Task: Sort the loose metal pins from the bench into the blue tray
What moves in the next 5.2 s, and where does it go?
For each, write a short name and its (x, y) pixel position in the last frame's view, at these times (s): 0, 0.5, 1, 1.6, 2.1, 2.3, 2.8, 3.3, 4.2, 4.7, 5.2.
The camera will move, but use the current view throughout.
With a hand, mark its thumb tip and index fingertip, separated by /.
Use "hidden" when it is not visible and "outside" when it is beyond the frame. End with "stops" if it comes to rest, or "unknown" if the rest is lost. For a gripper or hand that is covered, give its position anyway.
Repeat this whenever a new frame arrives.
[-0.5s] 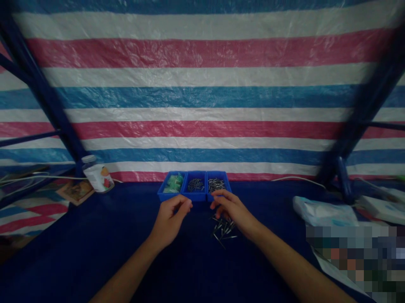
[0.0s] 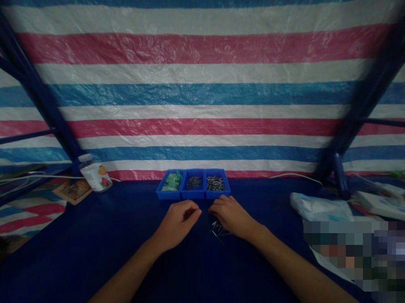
pile of loose metal pins: (218, 228) (218, 228) (218, 228) (218, 228) (222, 226) (224, 226) (209, 228) (209, 229) (206, 227) stops
left hand: (201, 210)/(199, 217) (204, 217)/(204, 217) (203, 215)/(204, 215) (202, 218)/(203, 218) (213, 242)/(220, 223) (216, 240)/(223, 226) (203, 234)/(204, 232) (202, 233)/(201, 231) (197, 231)/(195, 235) (197, 231)/(195, 235) (200, 226)/(196, 230)
right hand: (217, 215)/(209, 216) (211, 210)/(205, 212) (211, 200)/(210, 198) (224, 200)/(223, 206) (231, 244)/(223, 211) (231, 246)/(221, 214) (210, 241)/(208, 229) (221, 224)/(215, 222) (214, 235)/(215, 232) (215, 229)/(214, 229) (214, 228)/(214, 230)

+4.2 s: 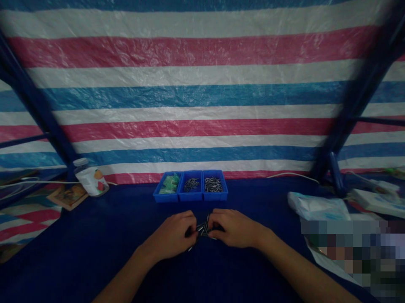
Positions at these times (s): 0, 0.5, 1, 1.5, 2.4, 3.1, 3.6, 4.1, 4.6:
left hand: (194, 233)/(192, 237) (194, 232)/(192, 237) (198, 227)/(194, 232) (200, 229)/(200, 229) (203, 222)/(204, 229) (200, 213)/(201, 217) (182, 199)/(187, 196) (188, 202)/(191, 201) (190, 204)/(192, 204)
right hand: (211, 236)/(213, 233) (212, 230)/(212, 230) (212, 229)/(211, 231) (217, 227)/(213, 232) (204, 230)/(206, 227) (202, 212)/(205, 220) (200, 191)/(201, 192) (349, 258)/(362, 246) (384, 272)/(397, 266)

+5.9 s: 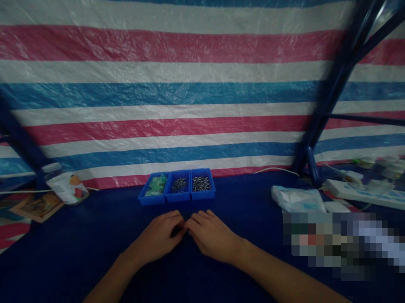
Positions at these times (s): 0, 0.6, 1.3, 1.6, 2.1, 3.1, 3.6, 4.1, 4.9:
metal pin: (212, 244) (212, 244) (212, 244) (212, 244) (210, 241) (207, 235) (205, 233) hidden hidden
left hand: (181, 231)/(180, 235) (184, 217)/(181, 227) (185, 220)/(183, 227) (180, 230)/(181, 226) (171, 237)/(176, 237) (188, 230)/(188, 227) stops
right hand: (193, 234)/(189, 232) (188, 223)/(185, 224) (201, 192)/(200, 195) (208, 189)/(209, 199) (208, 253)/(212, 238) (213, 236)/(212, 234) (210, 235)/(211, 231) (211, 233)/(210, 232) (207, 218)/(195, 213)

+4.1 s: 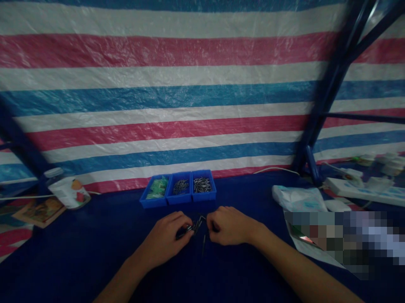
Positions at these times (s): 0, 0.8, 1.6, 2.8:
left hand: (191, 231)/(192, 230) (190, 229)/(192, 230) (189, 230)/(190, 230) (191, 222)/(193, 231)
right hand: (213, 235)/(212, 233) (209, 220)/(197, 215) (207, 219)/(204, 222) (194, 226)/(186, 217)

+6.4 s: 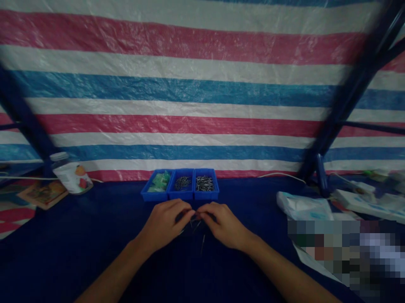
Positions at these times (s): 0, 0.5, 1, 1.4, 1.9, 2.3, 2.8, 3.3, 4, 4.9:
metal pin: hidden hidden hidden (202, 205) (209, 195) hidden hidden hidden hidden hidden
metal pin: (202, 244) (202, 244) (202, 244) (202, 244) (202, 244) (202, 244) (201, 247) (207, 227) (216, 199) hidden
right hand: (200, 215)/(193, 219) (198, 219)/(192, 221) (199, 216)/(190, 211) (207, 195)/(207, 205) (213, 190)/(215, 199) (212, 192)/(210, 198) (206, 249)/(200, 252) (202, 227)/(187, 220) (219, 187)/(222, 202) (199, 225)/(189, 223)

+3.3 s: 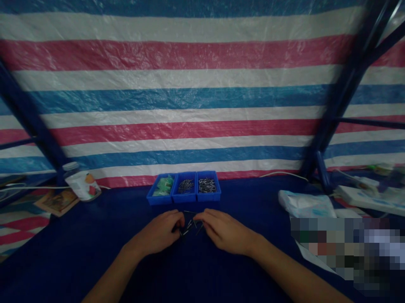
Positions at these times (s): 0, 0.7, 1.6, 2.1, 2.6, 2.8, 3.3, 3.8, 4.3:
metal pin: (210, 226) (217, 199) hidden hidden hidden hidden hidden hidden hidden
metal pin: hidden hidden hidden hidden (193, 218) (198, 204) hidden hidden hidden
left hand: (176, 230)/(182, 230) (177, 229)/(181, 230) (164, 238)/(175, 229) (180, 229)/(182, 227) (188, 220)/(185, 219) (172, 199)/(171, 196) (170, 197)/(171, 199) (184, 213)/(188, 210) (190, 209)/(191, 212)
right hand: (205, 226)/(191, 220) (219, 187)/(223, 201) (203, 225)/(193, 224) (196, 228)/(192, 223) (195, 214)/(195, 220) (199, 203)/(199, 208) (198, 197)/(197, 200) (197, 220)/(194, 219) (197, 205)/(200, 212)

